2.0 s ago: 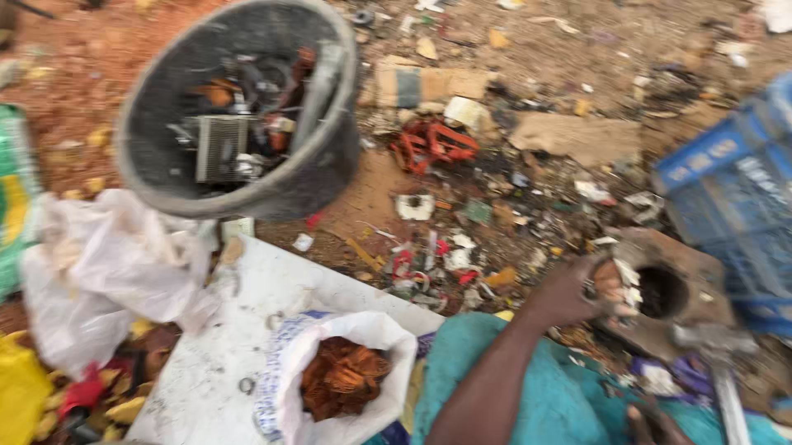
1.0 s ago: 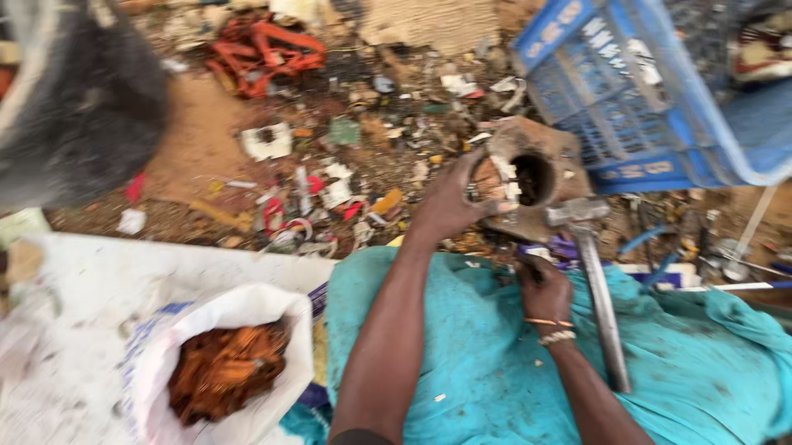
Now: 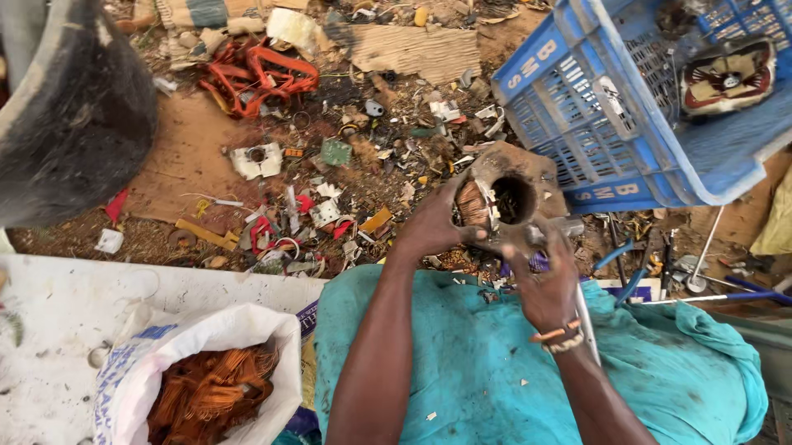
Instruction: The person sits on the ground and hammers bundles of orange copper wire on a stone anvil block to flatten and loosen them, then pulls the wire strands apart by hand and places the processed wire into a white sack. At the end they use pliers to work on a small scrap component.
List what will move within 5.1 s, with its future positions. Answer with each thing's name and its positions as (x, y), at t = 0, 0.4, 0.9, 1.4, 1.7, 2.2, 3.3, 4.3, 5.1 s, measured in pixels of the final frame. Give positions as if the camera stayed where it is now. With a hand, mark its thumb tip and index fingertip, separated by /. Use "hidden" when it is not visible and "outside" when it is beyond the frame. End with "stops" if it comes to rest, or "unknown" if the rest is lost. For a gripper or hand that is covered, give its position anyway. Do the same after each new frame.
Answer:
copper-wound motor stator with white plastic: (475, 205) (471, 217) (485, 205) (468, 208) (469, 207) (467, 214) (488, 214) (478, 221) (448, 222)
steel hammer: (582, 309) (582, 309) (582, 309) (556, 285) (574, 285) (561, 260) (571, 311) (602, 302) (602, 302)
left hand: (490, 236)/(464, 170) (472, 190)/(452, 178) (479, 204)/(481, 179) (450, 218)/(446, 189) (447, 220)/(447, 195) (436, 217)/(445, 208) (471, 208)/(464, 192) (437, 186)/(439, 192) (455, 188)/(437, 161)
right hand: (503, 249)/(530, 220) (472, 236)/(477, 222) (492, 244)/(513, 201) (531, 288)/(537, 285) (555, 295)/(546, 299) (538, 289)/(564, 249) (538, 283)/(556, 255) (523, 213)/(524, 212) (480, 279)/(493, 257)

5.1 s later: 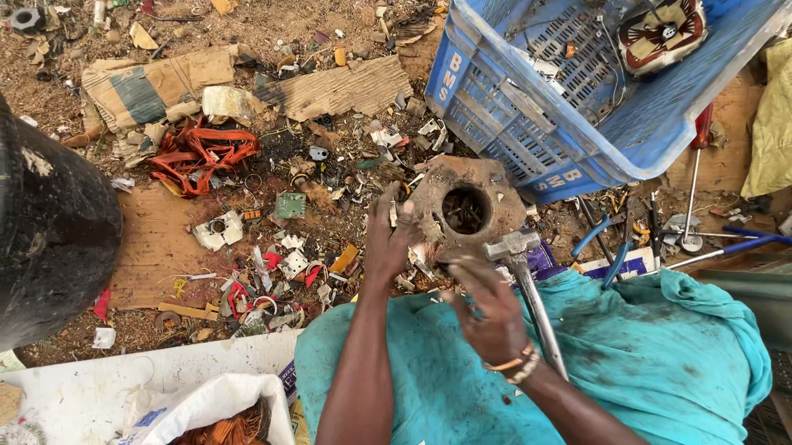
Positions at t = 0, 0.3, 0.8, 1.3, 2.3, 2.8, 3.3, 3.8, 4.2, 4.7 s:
steel hammer: (532, 300) (532, 316) (472, 263) (490, 270) (530, 296) stops
blue-handled metal snips: (614, 234) (614, 234) (614, 234) (614, 234) (614, 234) (614, 234) (614, 234) (644, 230) (695, 291) (483, 299)
left hand: (412, 209)/(395, 184) (407, 200)/(408, 179) (390, 195)/(405, 183) (398, 193)/(410, 174) (415, 210)/(405, 192) (419, 227)/(398, 198) (422, 267)/(411, 226) (419, 270)/(416, 224) (412, 243)/(405, 214) (407, 223)/(404, 207)
right hand: (457, 292)/(465, 268) (516, 295)/(519, 295) (492, 273)/(506, 237) (496, 284)/(507, 253) (443, 262)/(439, 235) (450, 255)/(449, 229) (590, 246)/(616, 242) (646, 234)/(643, 236) (686, 313)/(678, 273) (490, 358)/(458, 327)

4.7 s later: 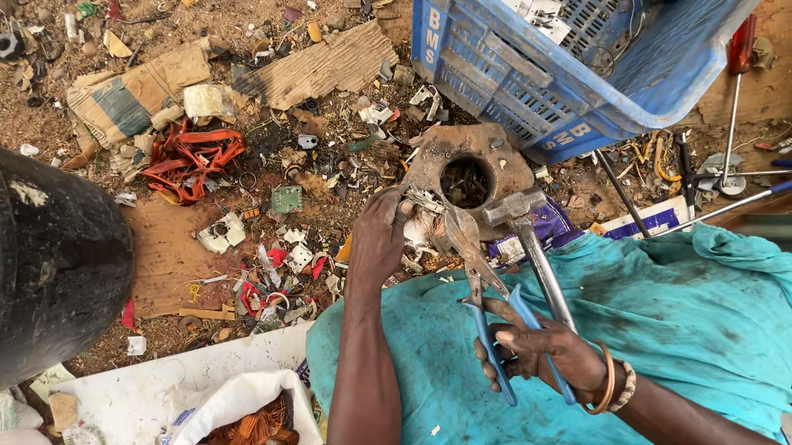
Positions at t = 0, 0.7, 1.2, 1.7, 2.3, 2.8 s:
copper-wound motor stator with white plastic: (421, 218) (430, 222) (439, 221) stops
blue-handled metal snips: (486, 282) (461, 280) stops
left hand: (408, 204)/(404, 186) (424, 194)/(419, 183) (432, 196)/(424, 184) (434, 214)/(425, 189) stops
right hand: (505, 336)/(472, 305) (485, 303)/(464, 292) (483, 295)/(469, 295) (488, 303)/(461, 294) (486, 315)/(467, 287) (482, 298)/(456, 286)

